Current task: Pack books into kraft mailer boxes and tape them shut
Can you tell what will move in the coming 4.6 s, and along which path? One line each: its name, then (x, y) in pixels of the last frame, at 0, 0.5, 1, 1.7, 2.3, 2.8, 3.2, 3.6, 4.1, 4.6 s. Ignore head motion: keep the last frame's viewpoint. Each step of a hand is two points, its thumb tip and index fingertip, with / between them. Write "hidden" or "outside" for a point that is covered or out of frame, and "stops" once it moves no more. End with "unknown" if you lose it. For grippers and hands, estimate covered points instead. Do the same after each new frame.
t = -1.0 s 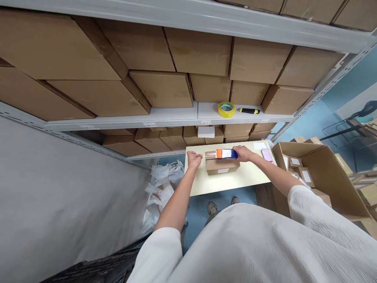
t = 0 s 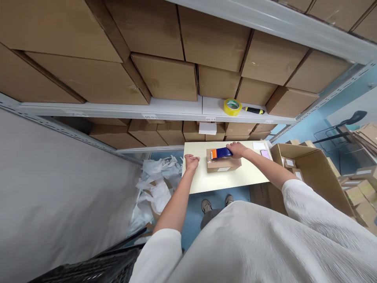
orange and blue tape dispenser: (222, 153) (221, 153) (221, 156) (245, 162) (247, 162) (247, 161) (248, 163) (239, 163) stops
left hand: (131, 161)/(124, 157) (139, 161)/(134, 158) (148, 167)/(145, 151) (146, 167)/(143, 151) stops
right hand: (162, 158)/(159, 152) (162, 159)/(159, 153) (161, 159)/(157, 153) (184, 158)/(182, 153) (188, 158)/(185, 154) (189, 158)/(188, 154) (191, 159)/(188, 155) (179, 160)/(178, 155) (178, 157)/(175, 154) (174, 160)/(172, 156)

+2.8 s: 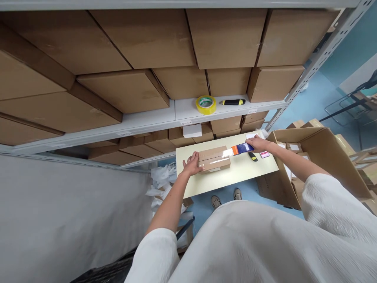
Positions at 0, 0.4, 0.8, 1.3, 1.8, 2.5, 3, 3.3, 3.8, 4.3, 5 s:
small kraft mailer box: (214, 159) (214, 159) (213, 158) (214, 160) (213, 161) (215, 163) (206, 155) (205, 157) (214, 129) stops
orange and blue tape dispenser: (243, 148) (245, 149) (234, 151) (232, 151) (231, 152) (229, 132) (176, 106) (185, 93) stops
left hand: (136, 169)/(132, 153) (136, 169)/(132, 153) (136, 169)/(132, 153) (136, 170)/(132, 152) (137, 170)/(132, 153) (137, 169)/(132, 153) (138, 170)/(134, 154) (138, 170)/(133, 154) (140, 171)/(138, 158) (140, 166)/(138, 158) (174, 150)/(175, 145)
right hand: (181, 152)/(179, 148) (183, 153)/(181, 149) (171, 156)/(170, 150) (170, 152)/(167, 150) (166, 156)/(164, 152) (161, 131)/(163, 132) (116, 115)/(117, 113) (127, 129)/(123, 125) (144, 172)/(143, 159) (165, 164)/(166, 157) (193, 145)/(192, 143)

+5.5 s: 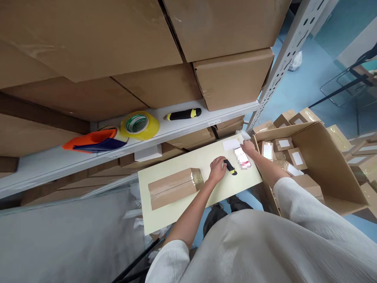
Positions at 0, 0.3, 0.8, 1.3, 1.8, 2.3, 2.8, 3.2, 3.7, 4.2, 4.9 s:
white shipping label: (231, 144) (231, 144) (233, 143) (232, 144) (231, 145) (233, 146) (226, 146) (222, 145) (217, 151) (213, 149) (192, 180)
label backing paper: hidden hidden hidden hidden hidden (238, 141) (239, 144) (238, 143) (233, 144) (248, 153) (248, 153)
left hand: (156, 165)/(158, 160) (157, 165)/(159, 160) (160, 149)/(160, 145) (162, 146)/(159, 143) (160, 147)/(159, 143) (157, 148)/(156, 143) (150, 149)/(153, 147) (143, 150)/(145, 147) (141, 151)/(142, 147) (128, 159)/(129, 154) (96, 189)/(92, 182)
right hand: (172, 147)/(174, 147) (173, 145)/(173, 146) (166, 142)/(166, 144) (162, 145)/(162, 144) (162, 145)/(161, 144) (168, 142)/(165, 140) (174, 144)/(170, 142) (172, 148)/(171, 144) (167, 150)/(165, 145) (148, 155)/(149, 154) (118, 181)/(120, 178)

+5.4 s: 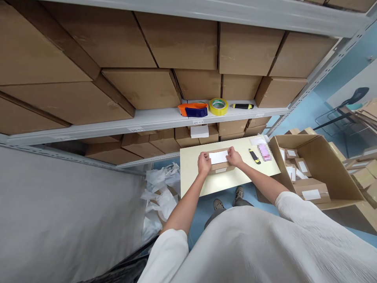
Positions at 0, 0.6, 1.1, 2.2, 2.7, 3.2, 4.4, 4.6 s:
small kraft mailer box: (220, 161) (220, 161) (220, 161) (234, 170) (295, 188) (342, 217) (278, 148) (278, 148)
white shipping label: (219, 157) (218, 157) (217, 158) (234, 168) (296, 185) (344, 216) (278, 146) (278, 146)
black and yellow utility knife: (254, 156) (254, 156) (254, 156) (254, 156) (254, 156) (254, 156) (254, 156) (261, 183)
left hand: (141, 160)/(139, 156) (141, 162)/(142, 158) (149, 168)/(149, 158) (154, 158)/(148, 149) (198, 151)/(197, 142) unknown
right hand: (160, 158)/(159, 154) (159, 158)/(158, 155) (149, 167)/(148, 157) (174, 156)/(176, 150) (221, 158)/(223, 151) (252, 171)/(252, 167) (197, 166)/(196, 163) (188, 165)/(187, 163)

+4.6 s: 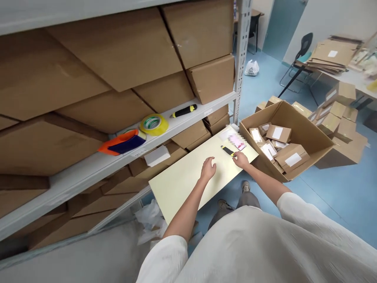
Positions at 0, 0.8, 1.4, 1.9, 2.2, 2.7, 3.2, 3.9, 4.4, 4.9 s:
black and yellow utility knife: (229, 151) (194, 117) (165, 75) (163, 72) (158, 80) stops
left hand: (146, 165)/(147, 160) (131, 173)/(132, 169) (130, 169)/(130, 164) (129, 174)/(129, 169) (121, 182)/(118, 175) (106, 243)/(98, 236) outside outside outside outside
right hand: (165, 159)/(164, 157) (155, 152)/(153, 150) (121, 122)/(116, 121) (120, 122)/(114, 122) (121, 147)/(117, 149) (111, 210)/(108, 213) outside outside outside outside

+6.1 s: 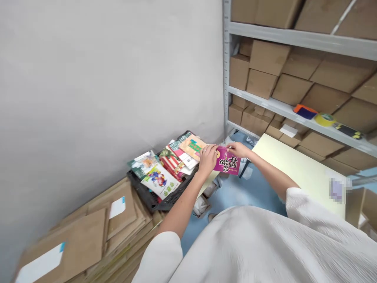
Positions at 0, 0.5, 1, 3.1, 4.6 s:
purple paperback book: (226, 160) (279, 175) (270, 172) (258, 165) (253, 165)
left hand: (148, 154)/(151, 149) (188, 157)/(189, 158) (191, 150)/(191, 151) (191, 154)/(190, 151) unknown
right hand: (159, 151)/(156, 152) (197, 155)/(195, 154) (202, 159)/(202, 159) (201, 160)/(200, 159) (195, 160)/(194, 159)

